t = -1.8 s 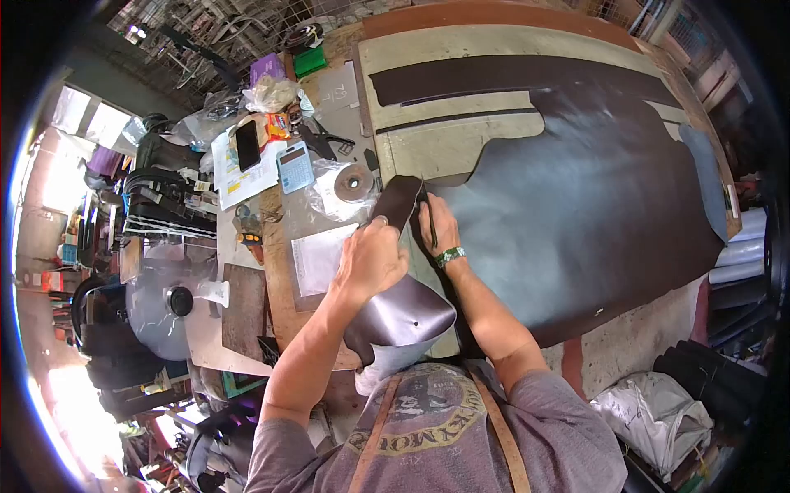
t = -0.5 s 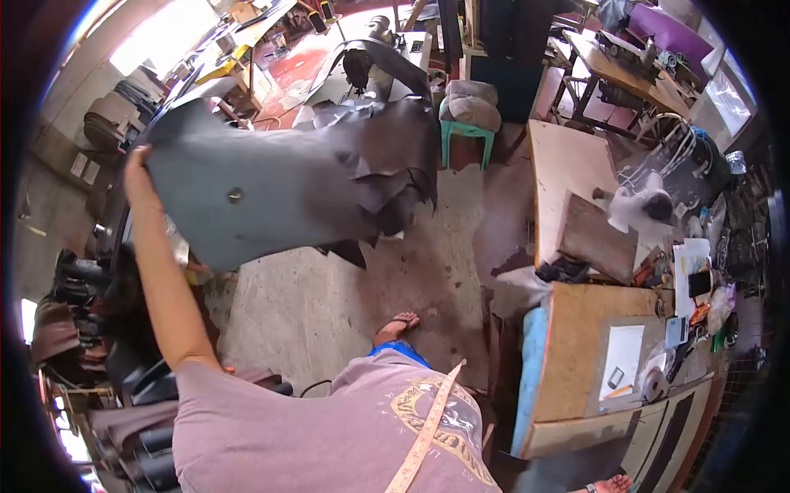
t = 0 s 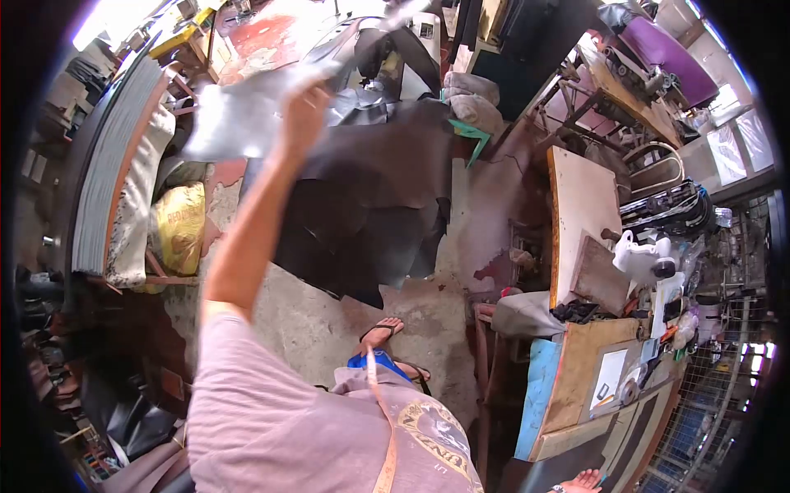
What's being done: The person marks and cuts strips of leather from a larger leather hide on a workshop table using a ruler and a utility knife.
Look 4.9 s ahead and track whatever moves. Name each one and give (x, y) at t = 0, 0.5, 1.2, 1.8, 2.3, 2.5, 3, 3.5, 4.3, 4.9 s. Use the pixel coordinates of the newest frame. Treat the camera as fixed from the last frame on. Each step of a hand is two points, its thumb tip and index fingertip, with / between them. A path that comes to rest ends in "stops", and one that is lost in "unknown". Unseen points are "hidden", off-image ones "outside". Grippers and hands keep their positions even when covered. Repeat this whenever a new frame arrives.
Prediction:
large dark brown leather hide: (562, 468) (562, 468) (562, 468) outside outside outside outside outside outside hidden
wide dark leather offcut with round hole: (290, 123) (375, 150) (375, 150) hidden hidden hidden hidden hidden hidden hidden
teal utility knife: (602, 481) outside outside outside outside outside outside hidden hidden hidden
left hand: (322, 94)/(328, 89) (412, 209)/(405, 181) (439, 454)/(452, 446) (552, 463)/(563, 448) (575, 445)/(577, 429) (585, 490)/(593, 478) outside outside unknown
right hand: (600, 491)/(599, 476) outside outside outside outside outside outside outside unknown

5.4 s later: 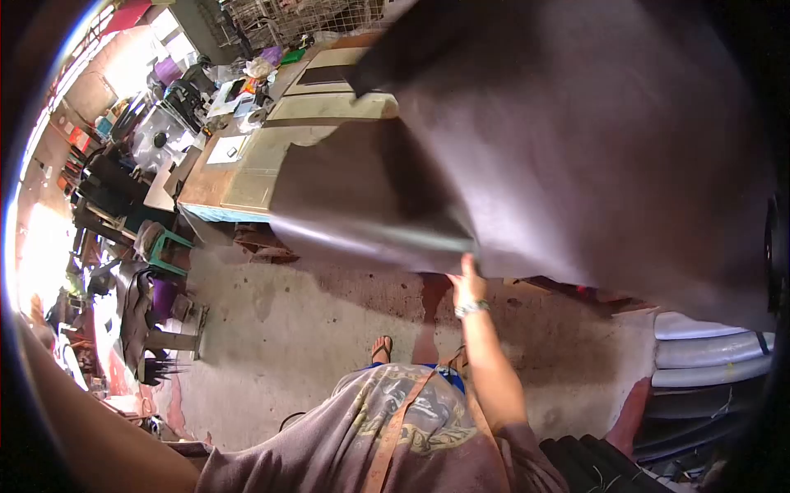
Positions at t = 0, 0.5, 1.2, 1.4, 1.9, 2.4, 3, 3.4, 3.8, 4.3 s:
large dark brown leather hide: hidden hidden (427, 144) (434, 179) (430, 183) (450, 178) (465, 173) (498, 189) (515, 171) (515, 171)

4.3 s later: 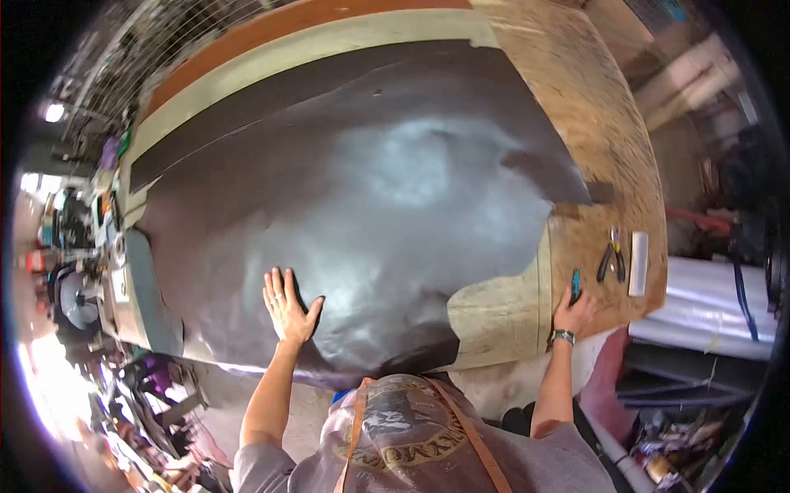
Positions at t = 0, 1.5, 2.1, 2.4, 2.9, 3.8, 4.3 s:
large dark brown leather hide: (352, 203) (228, 247) (195, 265) (193, 270) (303, 210) stops
teal utility knife: (575, 286) (169, 325) (131, 330) (141, 343) (151, 346) stops
left hand: (317, 298)/(286, 270) (160, 334)/(153, 327) (138, 334)/(134, 329) (142, 336)/(136, 326) (144, 336)/(136, 326) (145, 329)/(138, 319) (148, 327)/(146, 317)
right hand: (570, 289)/(585, 290) (153, 309)/(171, 303) (126, 318)/(134, 322) (137, 335)/(144, 336) (143, 340)/(153, 341) (150, 344)/(158, 341) (149, 340)/(153, 338)

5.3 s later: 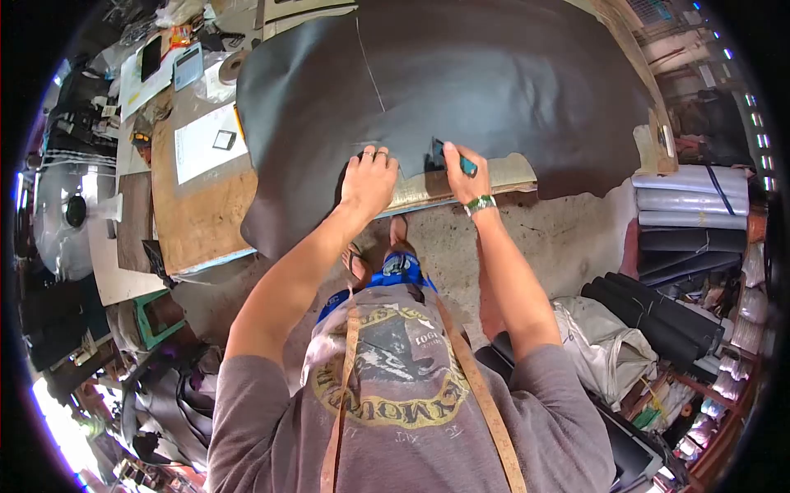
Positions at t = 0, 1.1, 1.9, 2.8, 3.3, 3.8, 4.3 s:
large dark brown leather hide: (444, 99) (444, 89) outside stops
rounded dark leather offcut with slit: hidden hidden (298, 128) (293, 86) (294, 121) (324, 121) (332, 115)
teal utility knife: (458, 159) (416, 183) (400, 130) (372, 48) (387, 39) (381, 44) (375, 48)
left hand: (389, 178)/(388, 165) (391, 174)/(394, 166) (373, 144)/(371, 139) (302, 54)/(298, 46) (259, 36)/(255, 29) (345, 52)/(343, 38) (356, 41)/(346, 25)
right hand: (447, 147)/(449, 156) (414, 181)/(415, 171) (396, 122)/(397, 114) (367, 40)/(367, 37) (383, 33)/(381, 30) (374, 36)/(372, 32) (363, 35)/(362, 30)

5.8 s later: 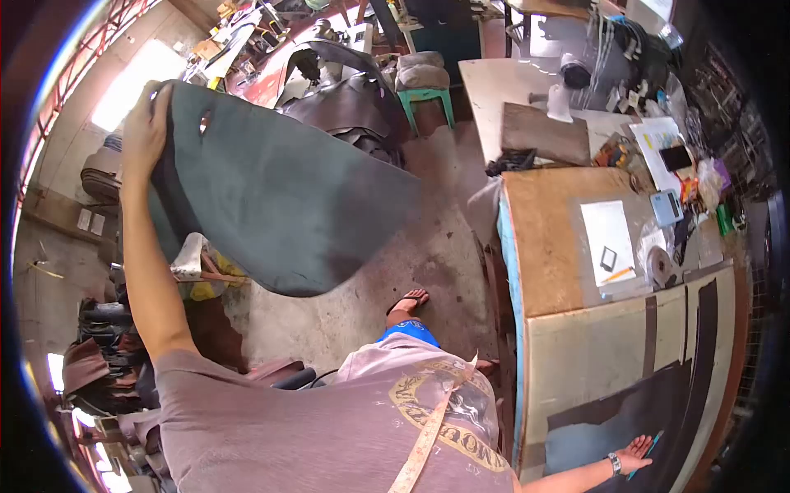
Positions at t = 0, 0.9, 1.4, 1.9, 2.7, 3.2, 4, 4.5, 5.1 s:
rounded dark leather offcut with slit: (278, 191) (328, 124) (328, 124) hidden hidden hidden hidden hidden hidden
teal utility knife: (646, 454) (552, 467) outside outside outside outside outside outside outside
left hand: (166, 88)/(165, 83) (358, 112)/(353, 108) (380, 358)/(388, 361) (433, 448)/(438, 442) outside outside outside outside outside
right hand: (651, 461)/(651, 439) outside/(552, 467) outside outside outside outside outside outside outside

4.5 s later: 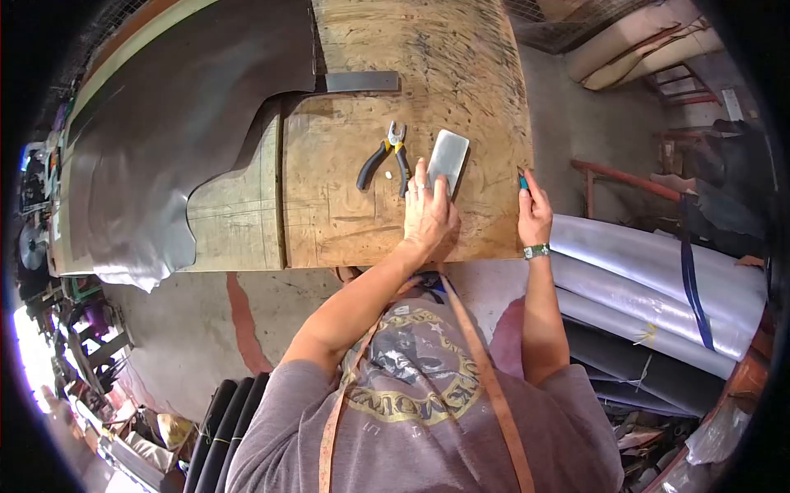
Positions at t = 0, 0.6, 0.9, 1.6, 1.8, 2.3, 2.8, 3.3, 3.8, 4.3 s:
teal utility knife: (523, 184) (469, 169) (451, 172) (453, 151) (450, 151) (458, 161) (449, 175) (442, 177) (438, 172) (444, 156)
rectangular sharpening stone: (444, 168) (433, 171) (431, 180) stops
left hand: (449, 203)/(446, 177) (445, 205)/(435, 192) (369, 182)/(347, 169) (359, 201)/(344, 186) (274, 228)/(254, 222) (255, 235)/(232, 241) stops
right hand: (524, 190)/(526, 171) (476, 175)/(465, 156) (459, 179)/(445, 167) (458, 157)/(444, 145) (458, 157)/(444, 146) (451, 154)/(459, 165) (438, 173)/(459, 179) (437, 177)/(460, 183) (434, 168)/(457, 178) (455, 165)/(439, 152)

